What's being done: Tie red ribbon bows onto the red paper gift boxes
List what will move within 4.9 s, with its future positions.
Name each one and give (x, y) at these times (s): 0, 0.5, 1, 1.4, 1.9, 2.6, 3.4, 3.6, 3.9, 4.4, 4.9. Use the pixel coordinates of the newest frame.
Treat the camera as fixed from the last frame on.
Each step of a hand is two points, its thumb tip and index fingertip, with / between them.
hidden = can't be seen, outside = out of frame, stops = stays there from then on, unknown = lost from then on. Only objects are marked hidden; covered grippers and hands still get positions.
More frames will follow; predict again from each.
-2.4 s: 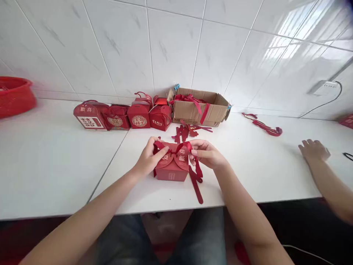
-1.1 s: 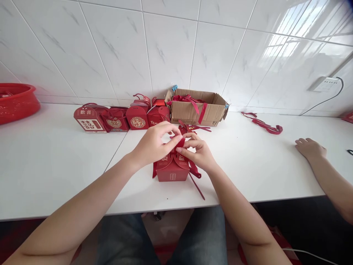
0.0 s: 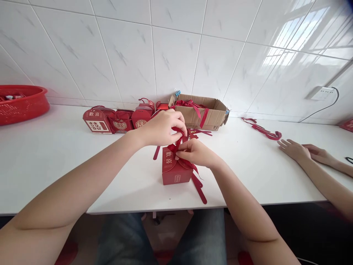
red gift box with cream double-happiness panel: (176, 168) (176, 163) (172, 165) (171, 166) (170, 165) (166, 163) (169, 157) stops
red satin ribbon: (177, 145) (177, 138) (173, 142) (170, 147) (171, 146) (173, 143) (173, 143) (173, 142) (173, 144) (172, 142) (169, 144)
left hand: (180, 134)/(184, 139) (178, 137)/(176, 141) (173, 143)/(170, 147) (174, 149)/(170, 149) (171, 147)/(168, 149) (172, 149)/(171, 148) (171, 140)/(173, 141) (168, 142)/(170, 144) (167, 142)/(170, 143) (167, 140)/(168, 142) (164, 141)/(165, 143)
right hand: (177, 156)/(181, 164) (173, 139)/(175, 150) (172, 147)/(174, 143) (173, 146)/(174, 151) (174, 150)/(173, 152) (173, 146)/(169, 149) (176, 143)/(172, 143) (180, 140)/(177, 138) (189, 132)/(187, 139) (180, 142)/(171, 141) (182, 145)/(169, 141)

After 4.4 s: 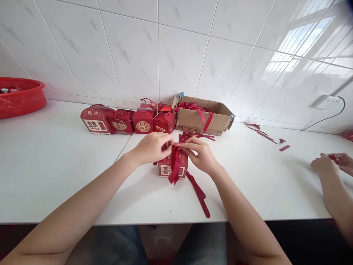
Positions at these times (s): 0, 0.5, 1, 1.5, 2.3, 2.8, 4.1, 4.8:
red satin ribbon: (175, 149) (173, 150) (174, 155) (174, 156) (173, 156) (174, 156) (172, 158) (175, 160)
left hand: (171, 146)/(171, 148) (167, 147)/(168, 148) (172, 152)/(171, 153) (169, 156)/(174, 153) (169, 154)/(169, 156) (173, 150)/(170, 157) (173, 151)/(169, 159) (176, 154)/(167, 161)
right hand: (184, 149)/(175, 147) (187, 152)/(173, 147) (186, 153)/(176, 151) (184, 156)/(175, 154) (186, 156)/(175, 155) (185, 156)/(175, 155) (187, 156)/(182, 152) (182, 162)/(175, 166)

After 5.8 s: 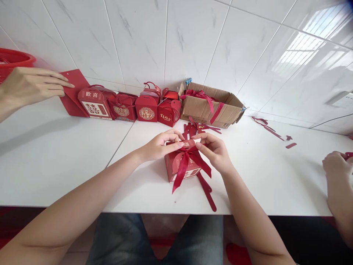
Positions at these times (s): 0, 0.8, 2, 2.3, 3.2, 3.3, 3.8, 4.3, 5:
red satin ribbon: (186, 151) (186, 156) (182, 150) (182, 149) (181, 150) (181, 150) (179, 148) (180, 149) (184, 151)
left hand: (183, 143)/(173, 151) (185, 149)/(175, 159) (176, 141)/(171, 149) (179, 144)/(178, 142) (176, 142)/(182, 139) (177, 140)/(180, 138) (169, 139)/(176, 135) (173, 140)/(176, 127) (177, 142)/(181, 138)
right hand: (196, 144)/(193, 141) (196, 156)/(185, 154) (200, 145)/(193, 138) (195, 149)/(191, 139) (200, 149)/(192, 138) (199, 149)/(192, 138) (197, 148)/(191, 138) (196, 151)/(192, 137) (195, 149)/(187, 146)

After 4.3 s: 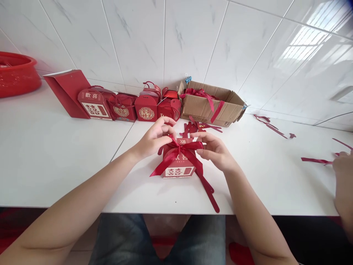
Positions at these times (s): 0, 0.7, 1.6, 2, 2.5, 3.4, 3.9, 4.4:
red gift box with cream double-happiness panel: (179, 160) (181, 161) (181, 161) (182, 162) (183, 160) (187, 161) (218, 131) (254, 133)
red satin ribbon: (180, 148) (184, 150) (185, 154) (185, 153) (188, 152) (187, 153) (217, 127) (263, 124)
left hand: (173, 140)/(175, 126) (177, 141)/(181, 137) (178, 145)/(181, 136) (178, 145)/(183, 133) (178, 144)/(182, 134) (173, 144)/(178, 141) (170, 130)/(168, 123) (170, 133)/(167, 126)
right hand: (196, 151)/(192, 137) (195, 148)/(187, 146) (192, 155)/(183, 154) (198, 142)/(190, 142) (204, 174)/(189, 138) (200, 178)/(186, 135) (216, 143)/(231, 114) (243, 134)/(271, 132)

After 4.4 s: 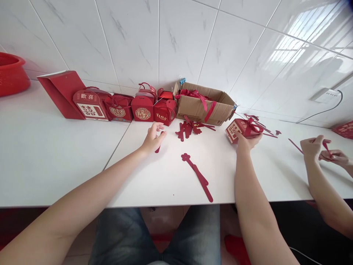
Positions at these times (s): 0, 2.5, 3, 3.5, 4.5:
red gift box with cream double-happiness panel: (243, 131) (312, 141) stops
red satin ribbon: (251, 122) hidden hidden (321, 138) (321, 138)
small red gift box with gold lettering: (164, 112) (164, 112) (170, 144) stops
red satin ribbon: hidden (257, 106) (213, 147) (208, 146) (203, 150)
left hand: (166, 132)/(163, 126) (159, 138)/(158, 131) (172, 153)/(168, 138) (168, 147)/(169, 137) (169, 134)/(172, 132)
right hand: (234, 132)/(257, 130) (235, 104)/(224, 111) (195, 131)/(200, 135) (191, 126)/(195, 130) (186, 134)/(187, 136)

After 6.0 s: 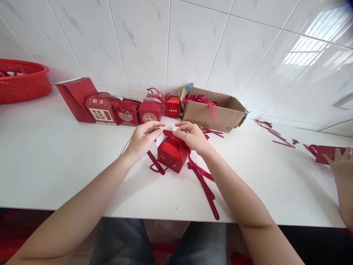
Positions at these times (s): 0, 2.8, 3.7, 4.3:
small red gift box with gold lettering: (173, 153) (172, 154) (171, 164) (170, 164)
red satin ribbon: (191, 160) (181, 138) (185, 140) (184, 142)
left hand: (165, 129)/(166, 126) (126, 53)/(106, 32) (178, 32)/(173, 28) (184, 32)/(177, 23)
right hand: (174, 132)/(174, 138) (246, 125)/(238, 127) (207, 64)/(209, 73) (212, 48)/(206, 56)

